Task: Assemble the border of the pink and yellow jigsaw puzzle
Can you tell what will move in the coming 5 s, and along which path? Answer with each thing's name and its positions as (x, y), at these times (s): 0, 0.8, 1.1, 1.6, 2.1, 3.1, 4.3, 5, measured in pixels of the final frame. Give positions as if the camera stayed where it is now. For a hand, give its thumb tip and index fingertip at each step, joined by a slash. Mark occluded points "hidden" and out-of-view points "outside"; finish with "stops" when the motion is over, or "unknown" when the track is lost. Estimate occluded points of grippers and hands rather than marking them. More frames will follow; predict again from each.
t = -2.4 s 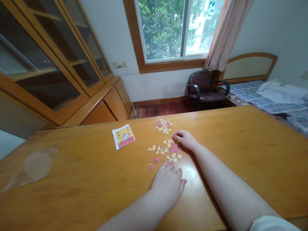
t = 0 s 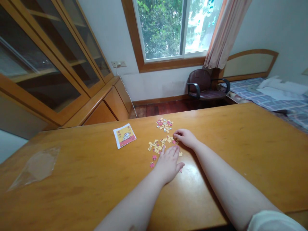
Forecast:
bunch of pink puzzle pieces: (176, 147) (175, 147) (173, 152) (171, 160) stops
left hand: (184, 163)/(180, 148) (184, 166)/(180, 150) (180, 161)/(176, 151) (169, 155)/(166, 145) (152, 147)/(145, 136) (160, 148)/(156, 135) (161, 148)/(158, 136) (161, 147)/(159, 135)
right hand: (174, 135)/(174, 137) (174, 136)/(174, 138) (173, 137)/(174, 143) (171, 141)/(175, 148) (178, 143)/(177, 140) (172, 141)/(170, 136) (169, 144)/(164, 137) (164, 149)/(163, 134)

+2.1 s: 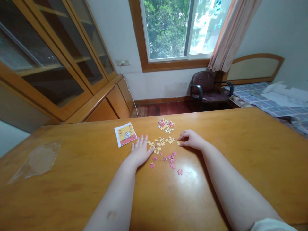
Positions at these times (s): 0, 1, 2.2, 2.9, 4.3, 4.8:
left hand: (153, 147)/(146, 136) (160, 148)/(157, 136) (162, 148)/(159, 136) (162, 148)/(161, 135) (163, 149)/(166, 147) (156, 142)/(157, 137)
right hand: (179, 145)/(178, 141) (173, 143)/(171, 137) (170, 145)/(166, 137) (165, 150)/(164, 135) (167, 144)/(165, 132) (166, 147)/(164, 134)

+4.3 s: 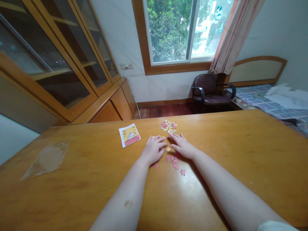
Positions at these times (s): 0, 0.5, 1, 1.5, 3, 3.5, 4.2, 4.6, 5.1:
bunch of yellow puzzle pieces: (166, 144) (162, 141) (159, 142) (158, 141) (152, 138) (150, 139) (150, 138) (150, 143) (150, 143)
left hand: (165, 149)/(169, 148) (159, 143)/(159, 138) (164, 147)/(158, 135) (163, 145)/(161, 136) (161, 144)/(164, 142) (161, 143)/(155, 133) (158, 141)/(155, 133) (163, 149)/(160, 140) (169, 176)/(163, 157)
right hand: (170, 145)/(167, 133) (169, 148)/(167, 135) (164, 154)/(161, 139) (162, 158)/(159, 140) (170, 137)/(167, 133) (171, 137)/(168, 133) (171, 137)/(168, 133) (172, 140)/(169, 132) (176, 177)/(170, 155)

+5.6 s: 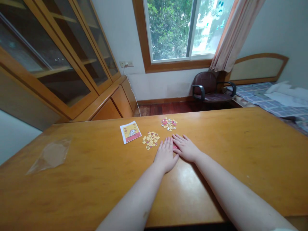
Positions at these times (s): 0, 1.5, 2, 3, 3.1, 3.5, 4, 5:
left hand: (178, 153)/(172, 138) (168, 152)/(170, 148) (167, 152)/(166, 153) (176, 158)/(178, 149) (179, 164)/(183, 152) (178, 163)/(180, 149) (167, 148)/(168, 149) (168, 154)/(168, 153)
right hand: (172, 149)/(170, 138) (177, 145)/(173, 145) (185, 140)/(181, 140) (181, 143)/(177, 144) (181, 143)/(178, 144) (180, 145)/(181, 144) (181, 151)/(182, 150) (178, 145)/(175, 142)

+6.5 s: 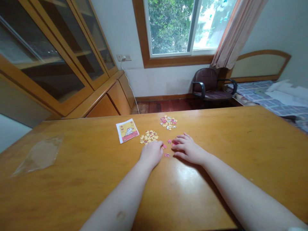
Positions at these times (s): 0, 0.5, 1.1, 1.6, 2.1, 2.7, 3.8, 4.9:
left hand: (161, 148)/(162, 148) (163, 149)/(165, 149) (163, 149)/(165, 148) (164, 149)/(164, 149) (165, 148)/(165, 146) (164, 150)/(163, 150) (166, 153)/(165, 154) (165, 155)/(165, 155)
right hand: (175, 155)/(172, 151) (174, 162)/(169, 155) (175, 166)/(167, 157) unknown

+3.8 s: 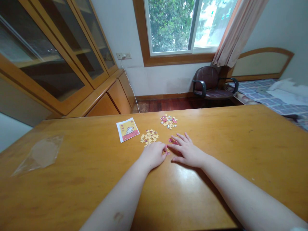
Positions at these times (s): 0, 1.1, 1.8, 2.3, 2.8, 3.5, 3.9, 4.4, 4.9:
pink puzzle piece: hidden hidden hidden hidden (180, 140) (176, 141) (172, 147) stops
left hand: (166, 153)/(166, 153) (166, 154)/(166, 154) (167, 150)/(163, 150) (166, 150)/(163, 149) (168, 154)/(165, 150) (167, 151)/(166, 150) (171, 150)/(171, 150) (169, 147)/(169, 151) (169, 147)/(168, 154)
right hand: (172, 162)/(168, 146) (173, 164)/(167, 150) (174, 163)/(169, 155) (176, 151)/(173, 148) (183, 139)/(183, 140) (177, 142)/(179, 143) (175, 147)/(175, 148) stops

